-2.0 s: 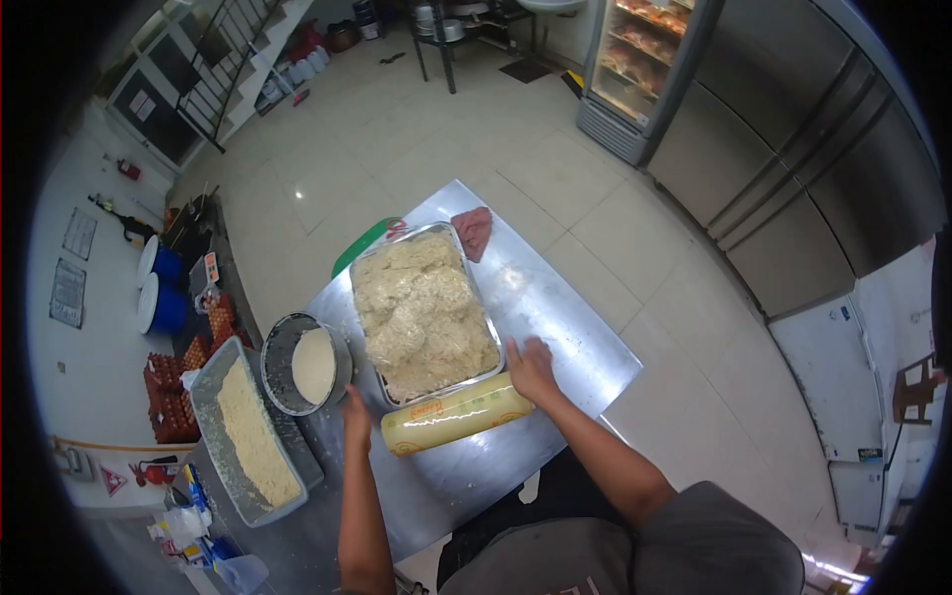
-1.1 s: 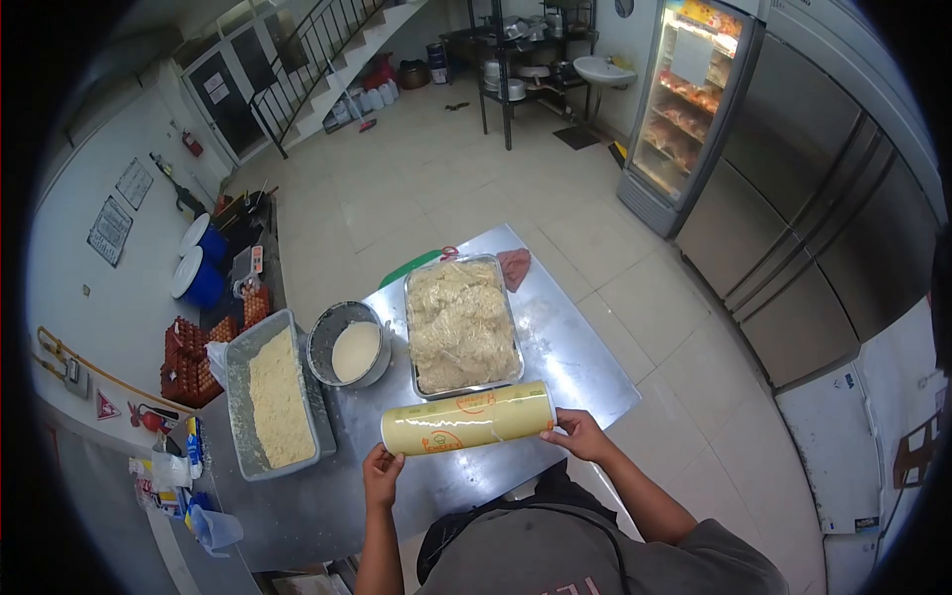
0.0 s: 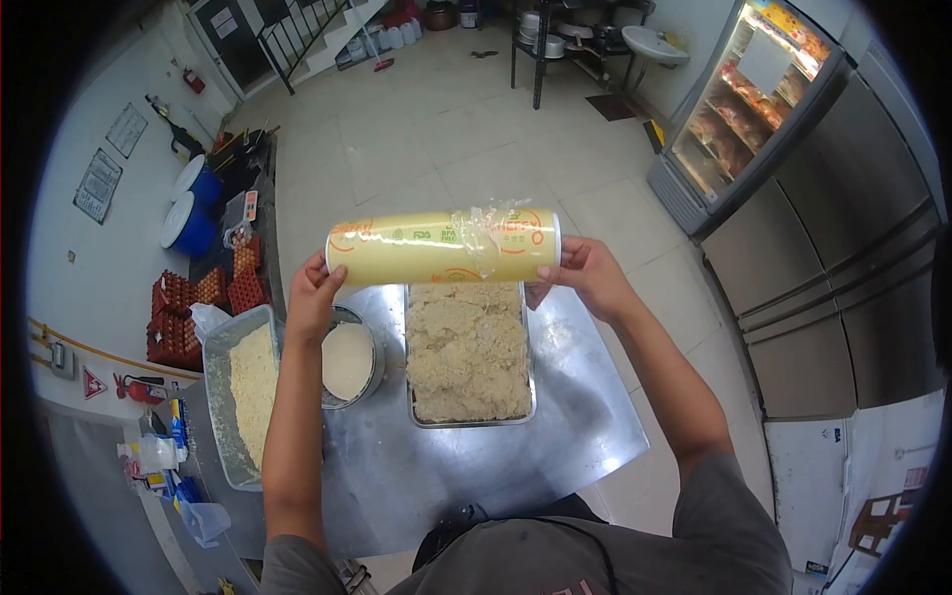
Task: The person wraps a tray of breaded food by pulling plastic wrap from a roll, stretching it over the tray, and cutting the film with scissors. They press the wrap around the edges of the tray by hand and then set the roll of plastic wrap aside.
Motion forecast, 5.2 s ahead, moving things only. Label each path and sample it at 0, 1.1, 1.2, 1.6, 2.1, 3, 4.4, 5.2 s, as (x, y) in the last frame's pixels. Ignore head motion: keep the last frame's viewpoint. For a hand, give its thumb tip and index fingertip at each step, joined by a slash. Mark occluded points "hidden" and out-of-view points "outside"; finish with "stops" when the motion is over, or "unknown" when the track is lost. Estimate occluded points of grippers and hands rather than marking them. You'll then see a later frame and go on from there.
metal tray of breaded food: (469, 351) (469, 351) (469, 351) (472, 352) (483, 412) (487, 443) (456, 312) (471, 328)
yellow roll of plastic wrap: (443, 247) (461, 236) (461, 236) (461, 236) (461, 236) (461, 236) (530, 326) (531, 409)
left hand: (348, 269)/(347, 243) (401, 276)/(400, 294) (397, 287)/(407, 311) (386, 313)/(413, 318) (383, 383)/(414, 374) (388, 401)/(401, 393) (408, 274)/(422, 280) (424, 261)/(434, 271)
right hand: (540, 264)/(532, 256) (526, 253)/(530, 262) (533, 275)/(531, 301) (539, 336)/(525, 342) (563, 403)/(555, 417) (572, 428)/(559, 441) (538, 322)/(528, 321) (531, 427)/(522, 415)

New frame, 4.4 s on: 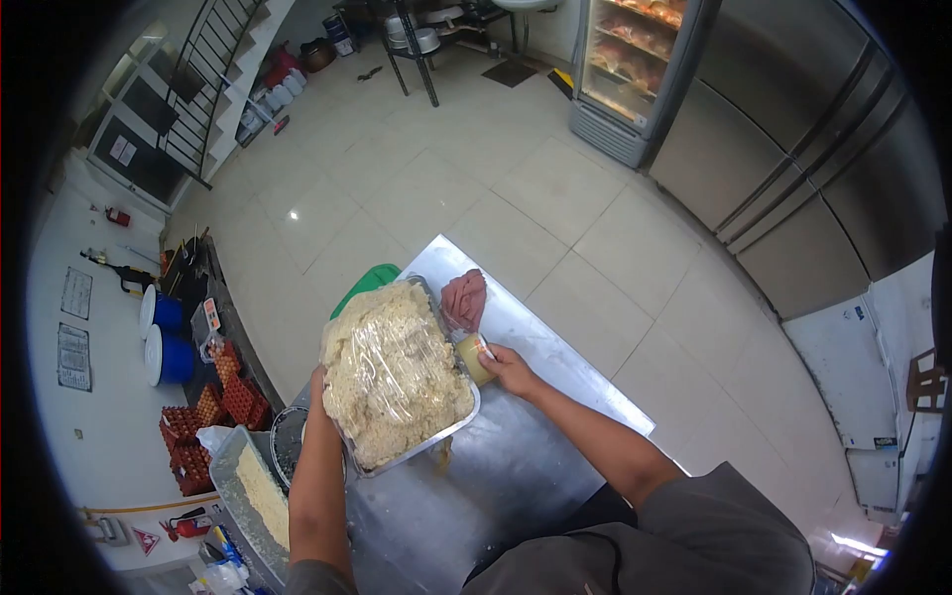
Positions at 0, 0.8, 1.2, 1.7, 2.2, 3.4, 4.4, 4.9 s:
metal tray of breaded food: (393, 375) (417, 382) (419, 385) (423, 392) (432, 397) (441, 397) stops
yellow roll of plastic wrap: (470, 361) (503, 445) (508, 451) (512, 456) (470, 491) (470, 507) (448, 518) (380, 499)
left hand: (333, 356)/(352, 354) (346, 334)/(362, 337) (352, 336)/(368, 340) (358, 342)/(371, 347) (368, 349)/(379, 355) (388, 504)/(404, 499) (419, 533)/(420, 518) (420, 537)/(418, 522)
right hand: (477, 353)/(469, 354) (514, 460)/(499, 451) (511, 476)/(503, 466) (509, 464)/(500, 457) (532, 507)/(521, 497) (546, 507)/(536, 493) (529, 462)/(504, 463) (517, 474)/(503, 474)

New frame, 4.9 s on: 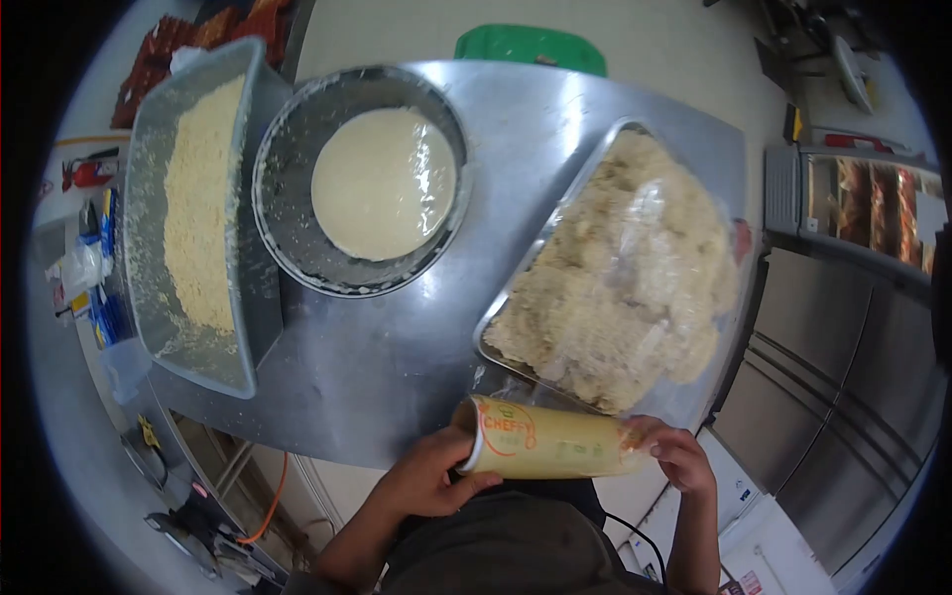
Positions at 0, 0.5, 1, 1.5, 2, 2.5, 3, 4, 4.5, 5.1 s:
yellow roll of plastic wrap: (553, 440) (533, 408) (559, 425) (581, 435) (577, 415) (575, 424) (558, 449) (546, 450) (551, 450) (542, 547)
left hand: (496, 475)/(499, 446) (481, 423)/(476, 414) (482, 386)/(491, 387) (497, 369)/(496, 382) (499, 350)/(480, 362) (496, 380)/(477, 384) (466, 404)/(468, 398) (468, 414)/(466, 400) (469, 417)/(473, 406) (429, 536)/(440, 515)
right hand: (650, 454)/(636, 441) (658, 474)/(648, 471) (601, 502)/(603, 493) (534, 512)/(533, 474) (554, 524)/(552, 509) (671, 558)/(652, 570) (870, 538)/(853, 523) outside (593, 449)/(593, 440) (594, 564)/(608, 540)

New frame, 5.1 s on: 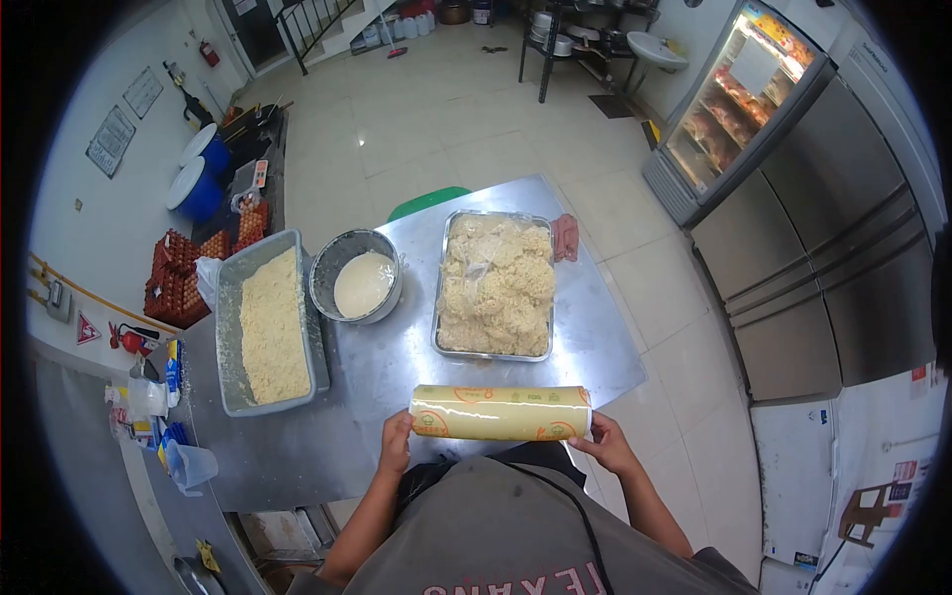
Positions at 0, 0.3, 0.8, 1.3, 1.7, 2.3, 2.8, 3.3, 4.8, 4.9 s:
metal tray of breaded food: (495, 286) (495, 286) (495, 286) (495, 286) (495, 286) (495, 286) (495, 286) (501, 301) (499, 270) (499, 261)
yellow roll of plastic wrap: (500, 414) (493, 341) (503, 239) (516, 133) (511, 106) (497, 179) (498, 353) stops
left hand: (414, 411)/(425, 413) (403, 369)/(402, 346) (390, 236)/(398, 221) (415, 129)/(419, 118) (441, 107)/(440, 97) (451, 184)/(448, 175) (422, 242)/(424, 265) (436, 289)/(452, 290) (400, 287)/(419, 271) (400, 281)/(417, 265)
right hand: (567, 434)/(567, 412) (596, 376)/(590, 347) (609, 243)/(597, 231) (612, 129)/(593, 126) (574, 110)/(569, 108) (545, 188)/(550, 183) (572, 248)/(574, 263) (567, 287)/(549, 292) (628, 247)/(596, 259) (625, 238)/(597, 252)

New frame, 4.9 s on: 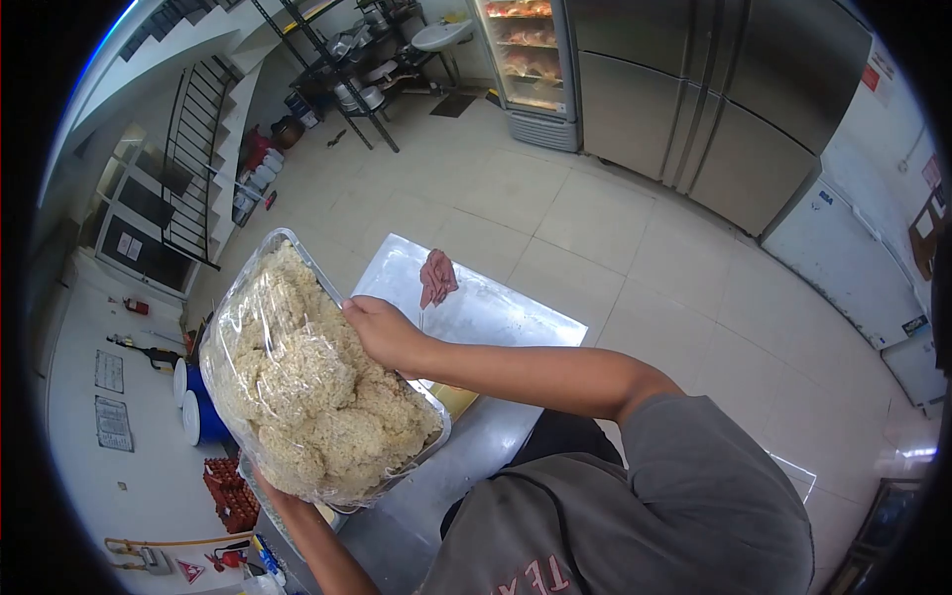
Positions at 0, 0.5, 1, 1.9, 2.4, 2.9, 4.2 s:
metal tray of breaded food: (312, 375) (310, 331) (356, 317) (352, 332) stops
yellow roll of plastic wrap: (452, 402) (452, 402) (452, 402) (428, 403) (439, 426) (448, 467) (313, 277)
left hand: (258, 435)/(271, 414) (267, 377)/(275, 361) (318, 347)/(321, 339) (340, 410)/(357, 420) (371, 465)/(386, 456) (383, 513)/(392, 500) (291, 317)/(290, 312)
right hand: (345, 296)/(347, 321) (334, 273)/(338, 288) (376, 274)/(374, 283) (432, 330)/(448, 342) (453, 386)/(456, 386) (484, 450)/(484, 438) (342, 242)/(344, 246)

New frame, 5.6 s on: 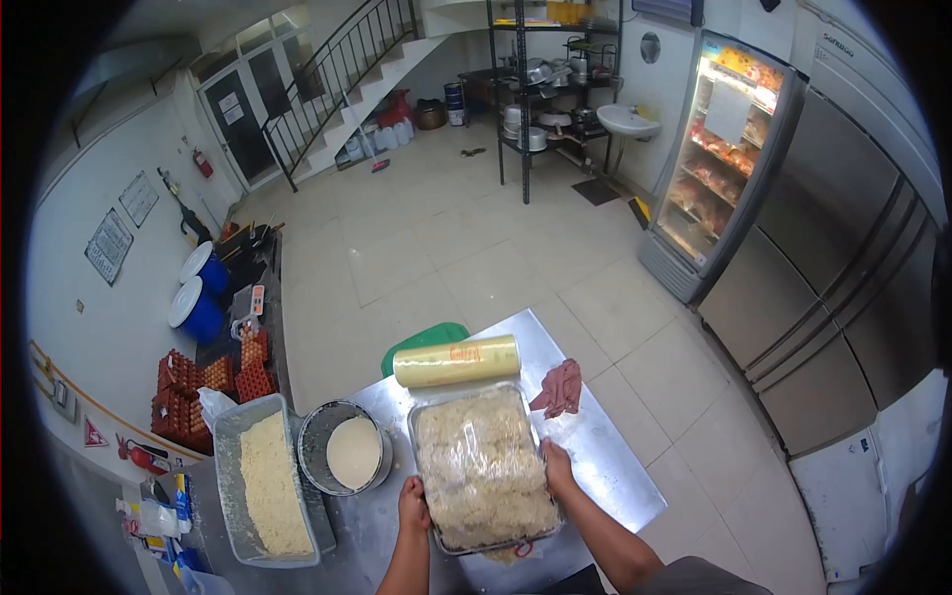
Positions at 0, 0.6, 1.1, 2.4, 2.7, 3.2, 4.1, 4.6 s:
metal tray of breaded food: (482, 469) (470, 565) (454, 546) (470, 422) (470, 422) (479, 446) (482, 465) (485, 473)
yellow roll of plastic wrap: (455, 361) (455, 361) (455, 361) (464, 493) (467, 485) (478, 509) (485, 531) (489, 539)
left hand: (422, 475)/(423, 475) (390, 558)/(392, 542) (329, 520)/(351, 504) (393, 487)/(399, 490) (390, 475)/(402, 480) (400, 502)/(413, 506) (423, 525)/(422, 527) (421, 528)/(429, 541)
right hand: (545, 436)/(534, 445) (546, 534)/(543, 526) (526, 506)/(519, 514) (535, 466)/(533, 458) (527, 471)/(521, 457) (539, 497)/(536, 486) (534, 516)/(548, 494) (530, 524)/(546, 505)

